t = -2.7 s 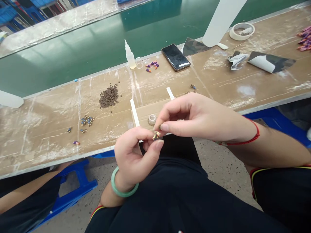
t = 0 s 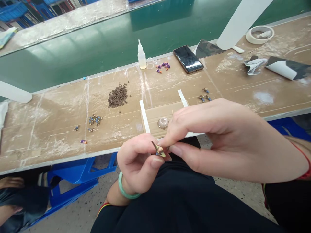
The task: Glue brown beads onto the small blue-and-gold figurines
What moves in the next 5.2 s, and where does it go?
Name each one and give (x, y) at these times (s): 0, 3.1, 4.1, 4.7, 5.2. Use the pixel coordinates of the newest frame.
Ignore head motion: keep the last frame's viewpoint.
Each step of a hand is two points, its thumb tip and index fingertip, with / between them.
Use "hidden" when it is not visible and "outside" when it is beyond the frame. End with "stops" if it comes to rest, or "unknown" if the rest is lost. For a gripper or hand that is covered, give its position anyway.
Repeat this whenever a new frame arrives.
small blue-and-gold figurine: (160, 151) (158, 193) (156, 160) (146, 130) (121, 125)
left hand: (158, 160)/(159, 154) (162, 201)/(160, 174) (161, 169)/(157, 164) (146, 134)/(146, 137) (120, 125)/(119, 128)
right hand: (170, 141)/(171, 160) (167, 153)/(166, 162) (164, 150)/(165, 167) (150, 124)/(155, 134) (184, 147)/(183, 154)

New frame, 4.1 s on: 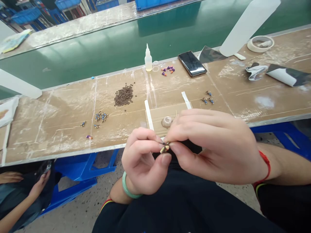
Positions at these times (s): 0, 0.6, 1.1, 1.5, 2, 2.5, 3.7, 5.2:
small blue-and-gold figurine: (165, 148) (155, 122) (131, 120) (142, 129) (141, 133) (142, 133) hidden hidden
left hand: (169, 155)/(165, 152) (155, 126)/(153, 130) (128, 120)/(127, 122) (141, 129)/(136, 132) (143, 134)/(140, 136) (141, 136)/(142, 139) (166, 143)/(165, 141) (162, 145)/(161, 143)
right hand: (173, 138)/(173, 153) (158, 117)/(163, 126) (189, 142)/(188, 148) (173, 166)/(170, 171) (173, 169)/(172, 175) (167, 163)/(168, 168) (166, 137)/(168, 146) (163, 142)/(164, 149)

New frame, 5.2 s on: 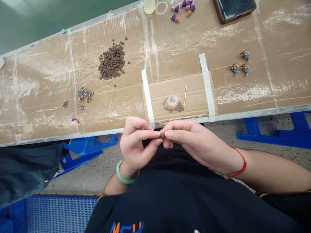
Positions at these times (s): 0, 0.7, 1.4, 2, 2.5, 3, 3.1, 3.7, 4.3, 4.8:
left hand: (161, 138)/(159, 136) (162, 137)/(159, 137) (164, 133)/(162, 137) (178, 138)/(172, 139) (179, 132)/(178, 133) (187, 136)/(178, 139) (186, 136)/(175, 141) (176, 124)/(172, 124) (175, 137)/(172, 136) (161, 135)/(161, 137)
right hand: (163, 135)/(163, 144) (160, 137)/(166, 146) (164, 133)/(167, 134) (174, 136)/(172, 141) (179, 132)/(184, 134) (177, 138)/(188, 140) (177, 138)/(186, 141) (181, 129)/(172, 128) (180, 138)/(169, 139) (175, 136)/(168, 139)

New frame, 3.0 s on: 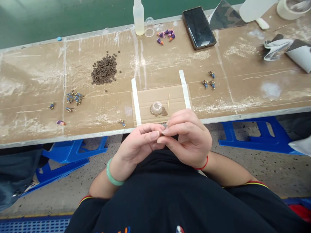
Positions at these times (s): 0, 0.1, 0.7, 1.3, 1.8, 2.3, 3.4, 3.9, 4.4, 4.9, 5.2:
small brown bead: hidden hidden hidden hidden (147, 134) (141, 134) (137, 129) (138, 130) (139, 124) (137, 121) (140, 121)
wooden toothpick: (168, 104) (168, 104) (168, 104) (168, 104) (168, 104) (168, 104) (169, 107) (169, 108) (163, 98) (164, 99) (153, 104)
left hand: (163, 134)/(159, 138) (162, 133)/(157, 140) (156, 125)/(155, 125) (155, 135)/(154, 136) (144, 134)/(146, 138) (139, 134)/(142, 139) (136, 129)/(139, 134) (137, 130)/(140, 135) (138, 124)/(141, 129) (137, 120)/(141, 125) (138, 121)/(142, 127)
right hand: (157, 136)/(165, 137) (157, 137)/(163, 138) (162, 130)/(154, 128) (160, 137)/(151, 138) (156, 135)/(149, 136) (164, 127)/(155, 129) (171, 102)/(175, 107) (179, 99)/(172, 107) (167, 100)/(166, 102) (162, 99)/(162, 103) (153, 106)/(151, 111)

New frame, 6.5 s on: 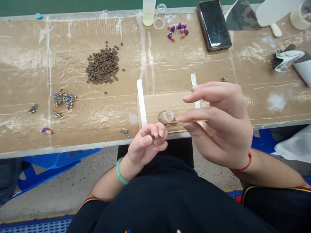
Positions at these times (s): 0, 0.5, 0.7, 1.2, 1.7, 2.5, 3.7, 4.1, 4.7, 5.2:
small blue-and-gold figurine: (126, 133) (126, 133) (126, 133) (126, 133) (126, 133) (126, 133) (110, 148) (114, 162) (123, 190) outside
small brown bead: (153, 137) (154, 137) (155, 136) (155, 138) (154, 138) (85, 167) (81, 162) (100, 184) outside (131, 230)
wooden toothpick: (187, 121) (181, 114) (185, 119) (170, 137) (198, 109) (182, 108) stops
left hand: (154, 138)/(155, 141) (155, 138)/(155, 139) (156, 138)/(157, 139) (156, 138)/(155, 142) (156, 140)/(156, 140) (81, 172)/(90, 165) (75, 168)/(89, 162) (96, 198)/(105, 184) unknown
right hand: (185, 119)/(181, 125) (179, 112)/(178, 117) (183, 118)/(180, 123) (169, 134)/(163, 139) (197, 112)/(194, 113) (127, 137)/(131, 139) (122, 147)/(111, 156) unknown

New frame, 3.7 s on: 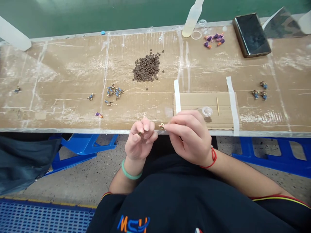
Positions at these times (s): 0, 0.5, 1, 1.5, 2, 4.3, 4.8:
small blue-and-gold figurine: (163, 126) (174, 134) (196, 148) (231, 172) (224, 168) (271, 168) (280, 170)
small brown bead: (140, 134) (170, 145) (211, 169) (218, 168) (222, 168) hidden hidden
left hand: (140, 136)/(141, 137) (175, 151)/(169, 149) (226, 182)/(207, 173) (234, 181)/(214, 171) (239, 182)/(220, 170) (266, 178)/(257, 161) (280, 174)/(268, 168)

